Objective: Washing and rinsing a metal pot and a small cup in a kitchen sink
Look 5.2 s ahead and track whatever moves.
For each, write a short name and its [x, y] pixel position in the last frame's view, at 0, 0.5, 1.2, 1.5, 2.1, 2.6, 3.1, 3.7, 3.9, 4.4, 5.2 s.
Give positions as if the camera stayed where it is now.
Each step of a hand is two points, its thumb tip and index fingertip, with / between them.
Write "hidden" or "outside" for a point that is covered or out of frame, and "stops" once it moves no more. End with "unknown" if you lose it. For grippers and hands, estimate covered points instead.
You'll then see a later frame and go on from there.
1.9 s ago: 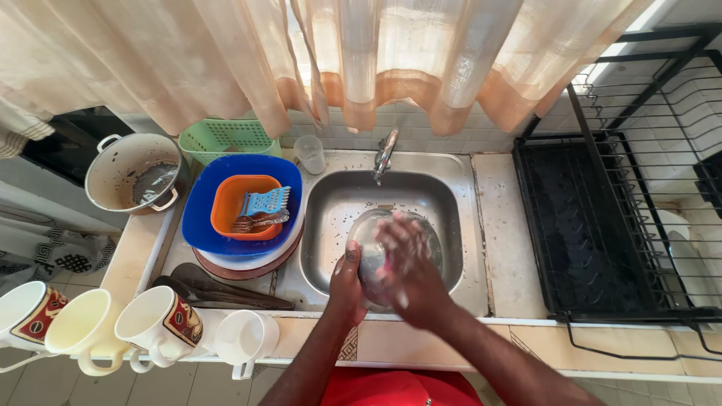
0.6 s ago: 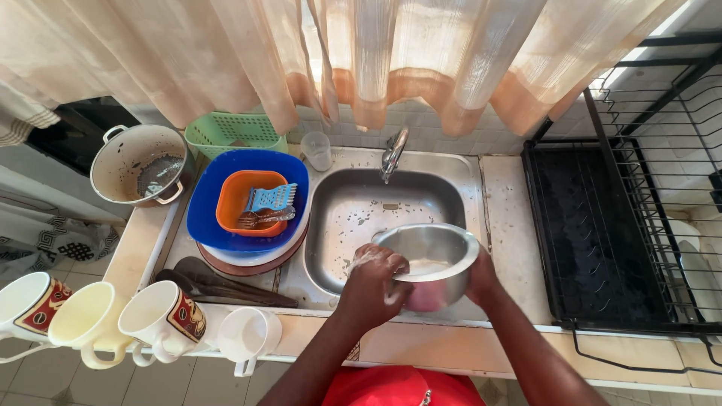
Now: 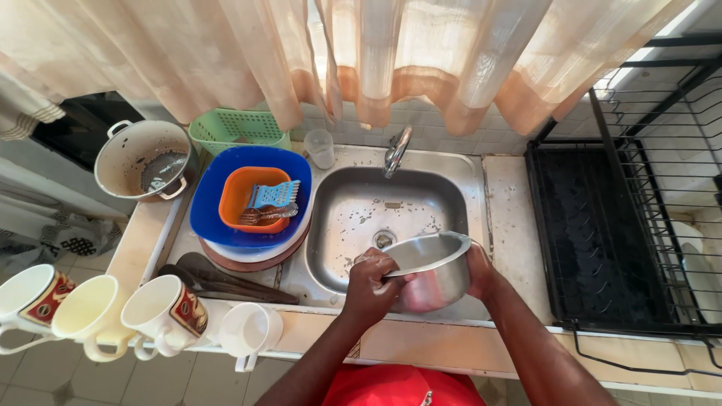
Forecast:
plain silver metal pot: [426, 271] [431, 281] [398, 261] [387, 255] [392, 250] [400, 249] [396, 246] [399, 240] [399, 255] [396, 250] [404, 237]
pink scrubbing cloth: hidden hidden [464, 267] [471, 259] [398, 278] [390, 270] [402, 256] [414, 240] [418, 236] [392, 283] [419, 252]
left hand: [412, 275]/[394, 283] [371, 267]/[382, 270] [361, 267]/[358, 234] [355, 263]/[356, 227] [361, 266]/[371, 231] [366, 269]/[384, 234] [363, 260]/[381, 232] [366, 257]/[381, 221] [372, 257]/[401, 224] [366, 244]/[377, 210] [364, 243]/[382, 218]
right hand: [458, 236]/[442, 247] [456, 235]/[441, 239] [480, 244]/[451, 244] [460, 259]/[465, 257] [407, 278]/[412, 260] [379, 311]/[377, 271] [367, 313]/[355, 282] [369, 303]/[363, 289] [421, 262]/[407, 241] [390, 294]/[378, 287] [421, 278]/[418, 269]

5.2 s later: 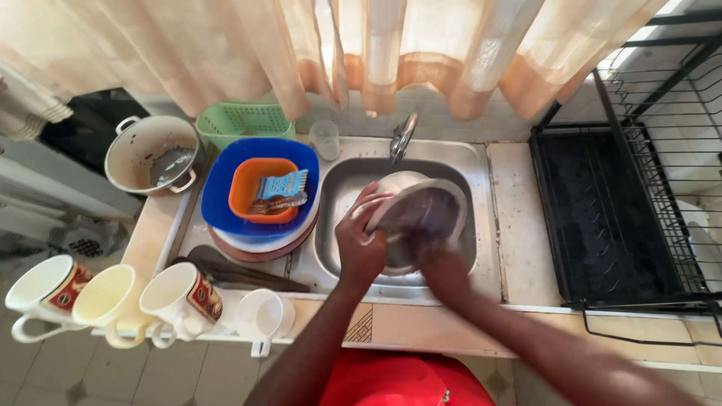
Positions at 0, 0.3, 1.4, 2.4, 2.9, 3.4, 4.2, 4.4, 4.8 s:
plain silver metal pot: [415, 221] [421, 221] [419, 232] [430, 220] [420, 230] [423, 239] [414, 245] [427, 251] [425, 252]
pink scrubbing cloth: [426, 239] [395, 267] [397, 276] [405, 253] [441, 235] [411, 290] [420, 221] [420, 227] [422, 243]
left hand: [376, 228]/[393, 203] [381, 228]/[392, 193] [380, 238]/[385, 202] [391, 238]/[397, 206] [382, 224]/[397, 191] [384, 247]/[381, 209] [385, 262]/[374, 222] [400, 261]/[387, 226] [394, 258]/[390, 228]
right hand: [429, 265]/[426, 256] [403, 273]/[396, 263] [404, 279]/[393, 272] [408, 266]/[404, 256] [436, 260]/[425, 256] [402, 302]/[400, 277] [422, 260]/[421, 243] [429, 259]/[419, 237] [428, 257]/[426, 253]

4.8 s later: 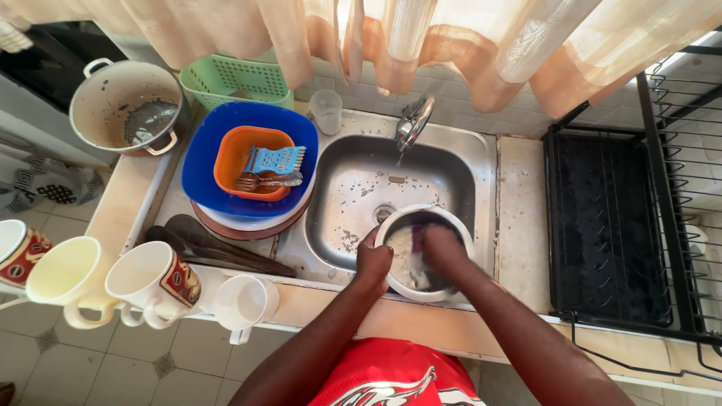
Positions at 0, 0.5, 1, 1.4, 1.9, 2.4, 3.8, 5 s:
plain silver metal pot: [424, 253] [420, 256] [417, 255] [416, 257] [415, 257] [415, 256] [417, 256] [414, 241]
pink scrubbing cloth: [420, 239] [416, 251] [406, 246] [400, 265] [398, 243] [415, 253] [406, 289] [389, 274]
left hand: [392, 256]/[390, 223] [386, 261]/[387, 227] [385, 262]/[380, 229] [388, 260]/[384, 229] [382, 258]/[381, 227] [379, 263]/[377, 230] [383, 262]/[385, 230] [374, 249]/[378, 211]
right hand: [425, 254]/[423, 249] [417, 261]/[423, 261] [415, 258]/[418, 256] [403, 276]/[398, 269] [400, 255]/[398, 248] [422, 265]/[426, 264] [397, 287]/[400, 292] [391, 275]/[399, 282]

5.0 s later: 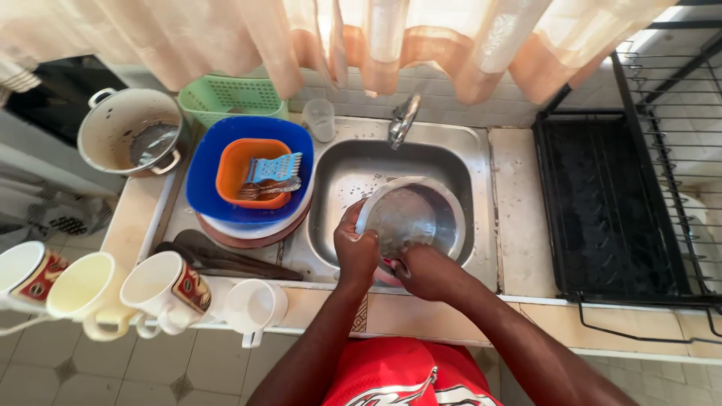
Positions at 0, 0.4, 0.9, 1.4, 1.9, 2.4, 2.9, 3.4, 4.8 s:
plain silver metal pot: [410, 228] [406, 228] [404, 268] [413, 263] [414, 263] [408, 223] [412, 226] [411, 218] [415, 251]
pink scrubbing cloth: [389, 264] [407, 264] [434, 263] [440, 243] [447, 240] [452, 218] [457, 194] [431, 218] hidden
left hand: [372, 239]/[372, 202] [371, 241]/[363, 205] [362, 215]/[375, 245] [409, 235]/[394, 246] [408, 228]/[389, 241] [345, 214]/[375, 207] [363, 230]/[375, 225] [374, 218]/[392, 228] [390, 287]/[380, 293]
right hand: [391, 264]/[400, 270] [406, 278]/[395, 262] [419, 272]/[415, 260] [428, 242]/[428, 250] [426, 233]/[427, 236] [456, 223]/[447, 228] [464, 216]/[467, 188] [418, 236]/[428, 239] [404, 196]/[373, 203]

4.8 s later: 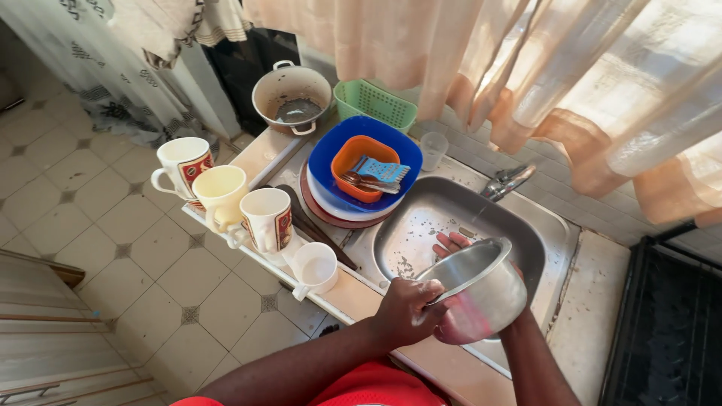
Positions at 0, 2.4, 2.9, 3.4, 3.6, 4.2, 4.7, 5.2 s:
plain silver metal pot: [476, 291] hidden hidden [468, 224] [440, 178] [312, 90] hidden hidden
two-handled pot with cream interior: [292, 98] [288, 102] [291, 102] [276, 64] [250, 21] [201, 1] [214, 22] [217, 32]
left hand: [448, 302]/[432, 306] [266, 98]/[255, 92] [262, 101]/[254, 107] [238, 73]/[237, 73] [202, 39]/[209, 39] [124, 31]/[119, 22] [127, 45]/[120, 35] [142, 56]/[138, 43]

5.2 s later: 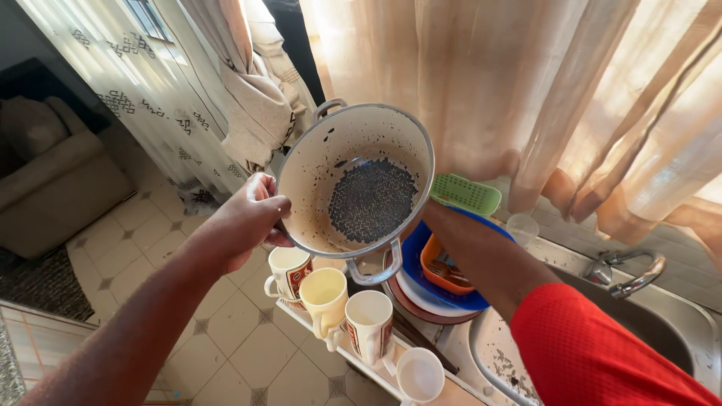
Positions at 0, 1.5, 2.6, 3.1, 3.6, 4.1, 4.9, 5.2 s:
two-handled pot with cream interior: [355, 183] [615, 389] outside [615, 399] [596, 359] [583, 346] [596, 348] [625, 365]
pink scrubbing cloth: hidden outside hidden [654, 353] [585, 289] [585, 303] [633, 311] [613, 344]
left hand: [290, 208]/[284, 196] [581, 404]/[558, 373] [558, 352]/[577, 368] [554, 358]/[569, 375] [556, 348]/[566, 346] [557, 344]/[564, 347] [573, 349]/[581, 357] [598, 369]/[605, 380]
right hand: [408, 178]/[403, 185] outside outside [649, 324]/[646, 322] [600, 270]/[602, 280] [591, 282]/[588, 286] [626, 317]/[632, 302] [613, 374]/[617, 346]

